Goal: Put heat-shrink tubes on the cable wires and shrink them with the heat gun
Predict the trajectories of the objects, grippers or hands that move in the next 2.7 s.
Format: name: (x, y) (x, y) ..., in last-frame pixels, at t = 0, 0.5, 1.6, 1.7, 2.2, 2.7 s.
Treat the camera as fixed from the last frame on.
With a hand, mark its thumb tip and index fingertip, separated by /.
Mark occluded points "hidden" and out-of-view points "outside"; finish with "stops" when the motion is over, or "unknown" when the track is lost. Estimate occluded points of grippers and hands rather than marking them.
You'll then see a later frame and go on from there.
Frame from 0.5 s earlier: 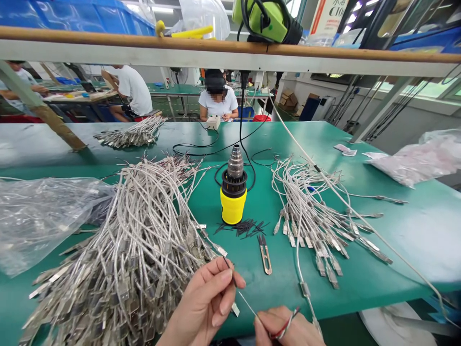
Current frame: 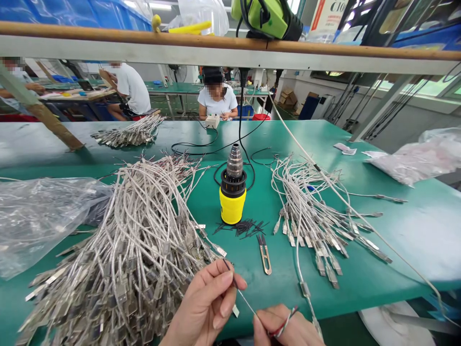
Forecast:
silver braided cable: (276, 334) (266, 315) (248, 291) (247, 290) (241, 293) (241, 289)
black heat-shrink tube: (228, 266) (233, 276) (230, 279) (230, 278) (220, 273) (219, 274)
left hand: (239, 269)/(235, 278) (240, 276)/(238, 286) (246, 290)/(245, 307) (244, 286)/(242, 304) (236, 278)/(235, 294) (234, 276)/(236, 292)

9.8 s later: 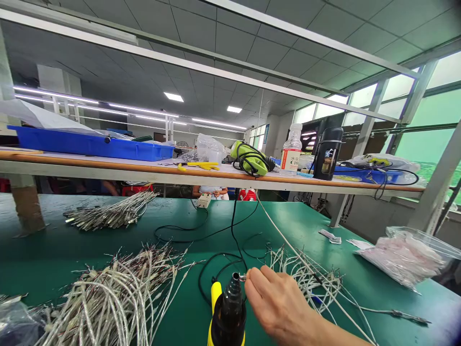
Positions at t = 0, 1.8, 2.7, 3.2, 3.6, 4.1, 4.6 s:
silver braided cable: (244, 278) (280, 320) outside outside outside hidden hidden
black heat-shrink tube: (240, 277) (243, 278) outside hidden hidden hidden hidden
right hand: (257, 288)/(252, 300) (249, 282)/(258, 292) outside unknown

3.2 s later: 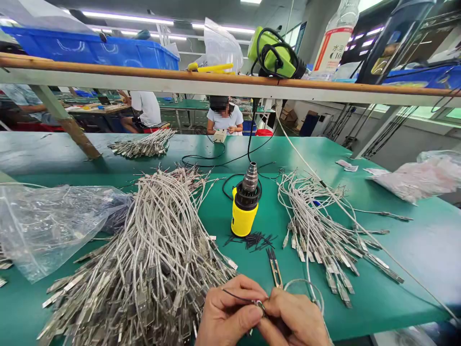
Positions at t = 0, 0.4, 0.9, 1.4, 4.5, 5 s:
silver braided cable: (299, 282) (309, 288) (332, 306) (335, 307) hidden hidden
silver braided cable with ferrite: (308, 272) (308, 272) (308, 272) (308, 272) (310, 284) (292, 299)
black heat-shrink tube: (236, 296) (241, 306) (250, 307) (260, 313) hidden hidden
left hand: (261, 313)/(266, 302) (267, 325)/(275, 316) (276, 326)/(278, 313) (258, 315)/(260, 301) (266, 279)/(262, 275) (309, 274)/(310, 293)
right hand: (257, 311)/(263, 328) (263, 342)/(261, 337) (276, 338)/outside (277, 331)/(282, 342) (309, 246)/(313, 249) unknown

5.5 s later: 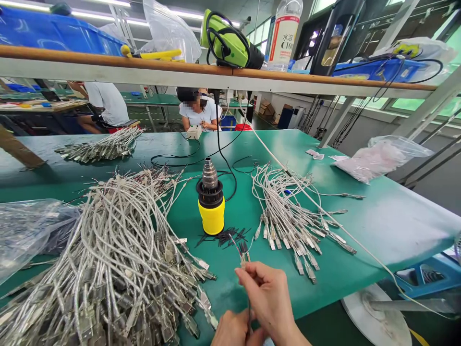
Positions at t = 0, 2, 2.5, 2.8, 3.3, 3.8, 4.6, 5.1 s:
silver braided cable with ferrite: (249, 308) (247, 299) (247, 298) (244, 296) (236, 296) (228, 302) (227, 306) (223, 311)
black heat-shrink tube: hidden (207, 269) (208, 268) (207, 269) (205, 278) (202, 290) (201, 290) (201, 295)
left hand: (266, 333)/(261, 332) (211, 269)/(212, 271) (213, 268)/(213, 271) (216, 269)/(215, 278) (211, 280)/(211, 281) (216, 294)/(208, 296) (215, 294)/(211, 296) (218, 303)/(212, 304)

